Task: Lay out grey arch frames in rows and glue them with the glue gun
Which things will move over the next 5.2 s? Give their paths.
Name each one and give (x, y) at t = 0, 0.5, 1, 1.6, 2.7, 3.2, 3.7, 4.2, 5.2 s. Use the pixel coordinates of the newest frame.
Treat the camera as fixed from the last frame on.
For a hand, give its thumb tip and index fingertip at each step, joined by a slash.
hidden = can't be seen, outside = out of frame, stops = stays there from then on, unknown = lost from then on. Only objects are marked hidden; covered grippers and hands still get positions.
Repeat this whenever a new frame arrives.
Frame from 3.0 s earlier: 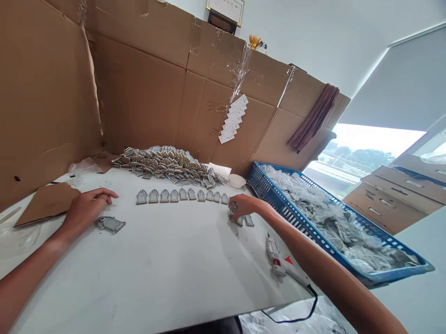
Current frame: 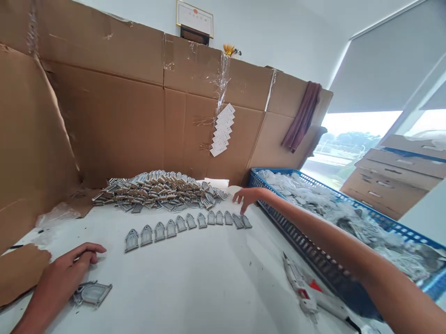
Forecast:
stack of grey arch frames: (238, 221) (242, 215) (235, 217) (227, 213) (214, 213) (213, 213) (208, 215) (208, 217) (201, 221)
right hand: (241, 217)/(231, 203) (247, 225)/(236, 212) (241, 232)/(228, 214) (229, 224)/(221, 212) (217, 223)/(210, 213) (218, 224)/(211, 214) (212, 228)/(204, 216) (213, 230)/(205, 219) (203, 234)/(196, 223)

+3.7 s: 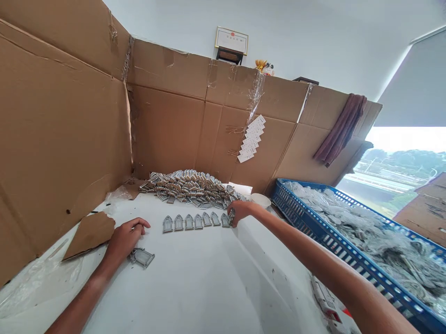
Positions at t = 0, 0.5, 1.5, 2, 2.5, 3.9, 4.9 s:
stack of grey arch frames: (231, 215) (232, 217) (224, 219) (196, 195) (149, 182) hidden hidden
left hand: (141, 229)/(148, 228) (141, 229)/(148, 230) (140, 230)/(149, 231) (145, 233)/(156, 233) (148, 235)/(157, 234) (145, 229)/(153, 228) (146, 230)/(155, 229)
right hand: (235, 228)/(227, 216) (236, 230)/(228, 219) (227, 231)/(220, 221) (200, 206)/(193, 198) (150, 183)/(152, 177) (210, 228)/(200, 212) (202, 232)/(195, 220)

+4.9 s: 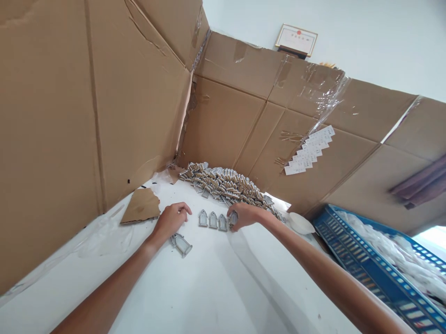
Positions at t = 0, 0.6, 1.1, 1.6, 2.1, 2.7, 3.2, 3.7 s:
stack of grey arch frames: (232, 219) (221, 215) (213, 217) (206, 216) (203, 215) (205, 167) hidden hidden
grey arch frame: (181, 244) (181, 244) (181, 244) (181, 244) (181, 244) (181, 244) (181, 244) (212, 177)
left hand: (183, 214)/(190, 215) (183, 214)/(190, 216) (183, 216)/(191, 217) (183, 216)/(191, 218) (183, 216)/(191, 218) (182, 217)/(190, 219) (178, 211)/(184, 209) (175, 208)/(181, 205)
right hand: (233, 233)/(226, 218) (222, 229)/(216, 215) (214, 233)/(208, 217) (206, 231)/(199, 214) (204, 228)/(198, 212) (203, 172)/(205, 165) (185, 259)/(172, 242) (205, 187)/(203, 179)

